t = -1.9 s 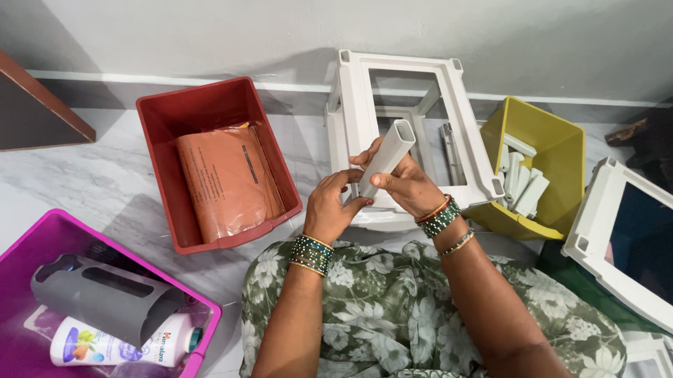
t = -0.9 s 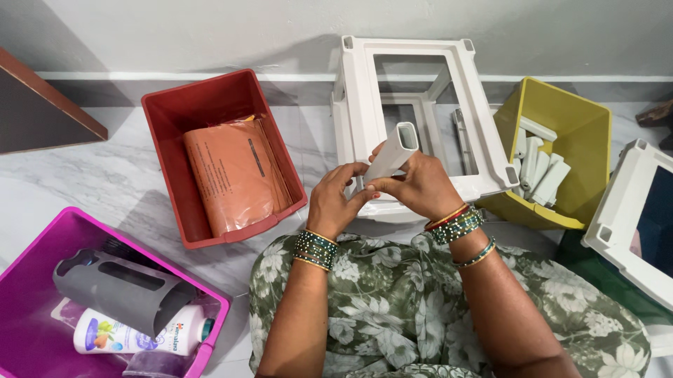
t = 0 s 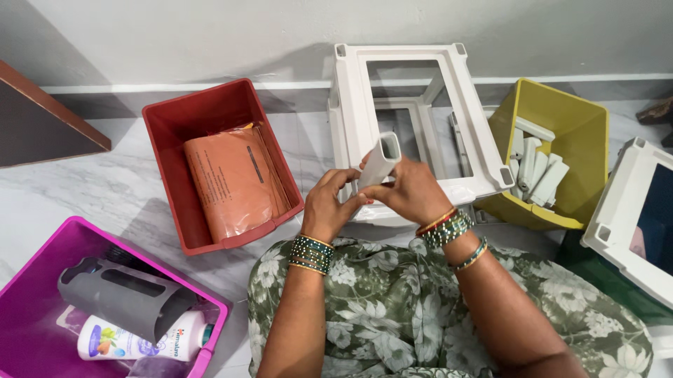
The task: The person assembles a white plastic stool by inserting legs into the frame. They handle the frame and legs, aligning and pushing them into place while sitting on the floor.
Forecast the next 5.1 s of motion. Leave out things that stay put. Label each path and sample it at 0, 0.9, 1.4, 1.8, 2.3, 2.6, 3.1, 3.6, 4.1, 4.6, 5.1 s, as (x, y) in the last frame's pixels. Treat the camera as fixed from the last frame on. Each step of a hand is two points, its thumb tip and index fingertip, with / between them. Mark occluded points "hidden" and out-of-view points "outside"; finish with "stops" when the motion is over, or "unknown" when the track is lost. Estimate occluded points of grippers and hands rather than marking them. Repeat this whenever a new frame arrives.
white plastic leg: (380, 162) (378, 166) (378, 164) (379, 165) (377, 163) (378, 165) (376, 163) (378, 157) (365, 161) (375, 173) (385, 184)
right hand: (362, 193)/(366, 162) (360, 196)/(364, 169) (357, 196)/(360, 170) (361, 195)/(369, 164) (360, 199)/(368, 177) (358, 201)/(369, 178) (360, 199)/(364, 178) (372, 178)/(385, 121) (340, 122)/(349, 140) (339, 128)/(347, 138) (339, 126)/(345, 122)

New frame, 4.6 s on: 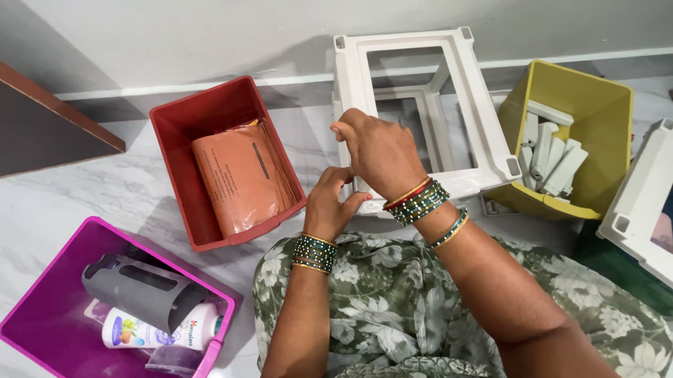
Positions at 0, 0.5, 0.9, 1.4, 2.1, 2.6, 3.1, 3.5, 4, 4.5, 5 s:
white plastic stool frame: (419, 118) (419, 120) (417, 114) (417, 116) (403, 124) stops
white plastic leg: (362, 170) (371, 181) (379, 148) (377, 151) (384, 170) stops
white plastic leg: (565, 170) (565, 170) (565, 170) (565, 170) (565, 170) (565, 170) (552, 152) (657, 126) outside outside outside
left hand: (369, 196)/(353, 173) (375, 192)/(356, 168) (366, 195)/(356, 172) (359, 195)/(352, 171) (408, 236)/(396, 215) (513, 249)/(516, 240) (523, 242)/(523, 235) (562, 187)/(569, 164) (561, 178)/(559, 162) (529, 167)/(531, 154) (546, 178)/(548, 152)
right hand: (333, 124)/(344, 134) (332, 122)/(340, 118) (342, 143)/(360, 142) (342, 146)/(358, 143) (479, 192)/(480, 181) (517, 187)/(519, 180) (518, 169)/(523, 166) (575, 168)/(571, 124) (570, 187)/(576, 132) (588, 178)/(591, 132) (595, 177)/(598, 131)

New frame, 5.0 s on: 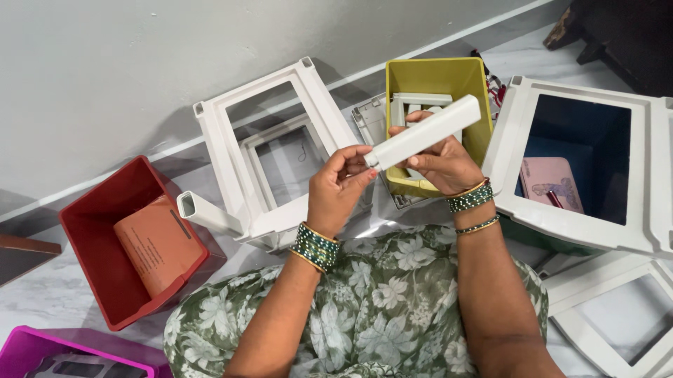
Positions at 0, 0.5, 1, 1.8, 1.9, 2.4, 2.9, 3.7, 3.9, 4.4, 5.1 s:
white plastic leg: (423, 133) (414, 138) (412, 142) (443, 121) (450, 119) (416, 115) (396, 129) (381, 133) (396, 135) (387, 136) (396, 137)
left hand: (373, 173)/(369, 150) (389, 182)/(374, 162) (389, 189)/(383, 171) (338, 170)/(341, 158) (341, 173)/(343, 162) (353, 183)/(352, 173) (379, 185)/(367, 157) (379, 179)/(364, 155) (373, 182)/(364, 156) (373, 184)/(363, 157) (356, 178)/(361, 157)
right hand: (414, 160)/(410, 117) (434, 126)/(402, 124) (431, 129)/(402, 122) (450, 131)/(451, 110) (458, 129)/(462, 110) (406, 146)/(406, 126) (378, 162)/(389, 132) (368, 165)/(382, 132) (380, 165)/(388, 135) (372, 167)/(384, 142) (378, 170)/(385, 141)

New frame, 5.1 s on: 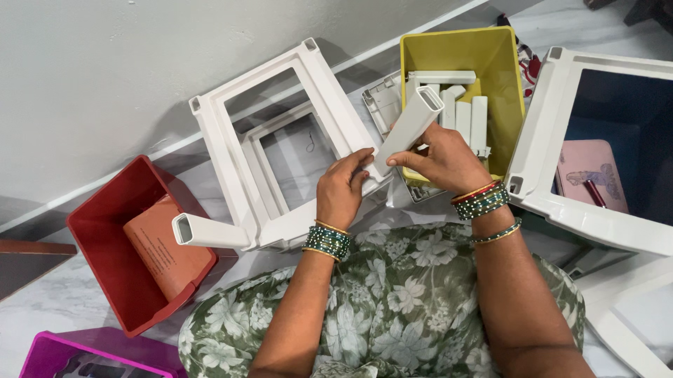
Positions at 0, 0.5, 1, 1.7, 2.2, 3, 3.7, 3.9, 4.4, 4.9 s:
white plastic stool frame: (289, 147) (290, 148) (291, 150) (291, 150) (291, 150) (291, 150) (291, 150) (295, 157) (300, 155) (300, 151)
white plastic leg: (408, 128) (389, 134) (389, 120) hidden hidden hidden (381, 151) stops
left hand: (366, 171)/(370, 148) (382, 179)/(371, 148) (423, 118)/(404, 83) (405, 103)/(401, 116) (402, 105)/(396, 120) (412, 101)/(407, 112) (255, 241)/(227, 228) (264, 235)/(238, 219) (270, 236)/(245, 223) (253, 221)/(259, 208)
right hand: (389, 163)/(397, 128) (379, 168)/(396, 142) (390, 165)/(395, 137) (391, 165)/(393, 145) (388, 164)/(395, 143) (378, 147)/(379, 127) (379, 173)/(383, 171) (327, 228)/(318, 221) (325, 239)/(308, 224) (329, 231)/(307, 219)

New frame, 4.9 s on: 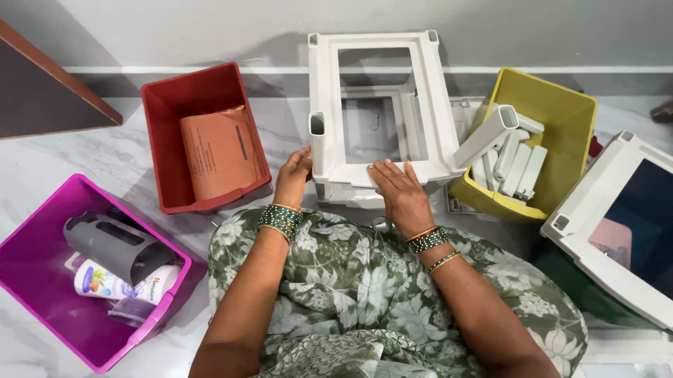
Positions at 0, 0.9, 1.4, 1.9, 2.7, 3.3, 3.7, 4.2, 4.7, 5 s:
white plastic stool frame: (381, 113) (383, 120) (381, 113) (373, 107) (360, 114) stops
left hand: (310, 154)/(316, 147) (329, 92)/(303, 76) (332, 73)/(308, 44) (318, 92)/(302, 72) (340, 209)/(346, 208) (490, 206)/(498, 193) (476, 216)/(492, 185) (474, 207)/(494, 187) stops
right hand: (381, 188)/(371, 168) (388, 191)/(378, 169) (387, 177)/(376, 157) (382, 179)/(371, 158) (448, 195)/(442, 190) (499, 186)/(501, 182) (483, 187)/(511, 183) (480, 185)/(497, 170) (499, 179)/(516, 175) (483, 178)/(501, 162)

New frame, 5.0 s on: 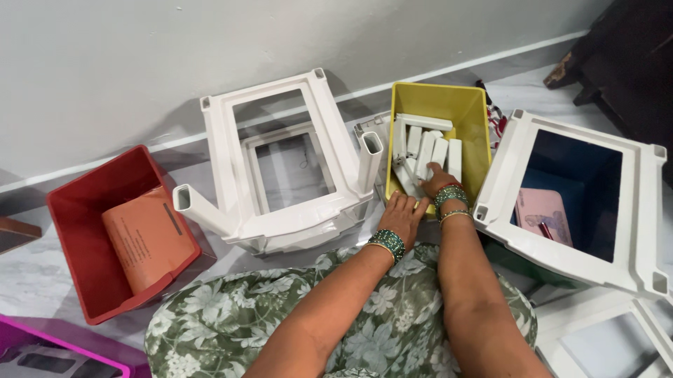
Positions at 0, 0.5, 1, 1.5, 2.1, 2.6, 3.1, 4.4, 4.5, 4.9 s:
white plastic leg: (437, 155) (430, 153) (465, 140) (478, 172) (507, 203) (498, 201) (487, 198) (462, 198) (459, 198) (456, 195)
left hand: (412, 223)/(425, 196) (409, 228)/(422, 195) (417, 196)/(416, 185) (416, 189)/(406, 180) (394, 176)/(397, 193) (400, 188)/(392, 205) (432, 236)/(421, 201) (419, 217)/(424, 197) (425, 224)/(420, 200) (401, 203)/(403, 188)
right hand: (419, 186)/(431, 166) (422, 174)/(435, 166) (437, 167)/(437, 137) (440, 190)/(438, 152) (456, 201)/(462, 153) (456, 199)/(454, 152) (471, 186)/(444, 148) (465, 174)/(422, 147) (463, 173)/(422, 142) (455, 166)/(420, 139)

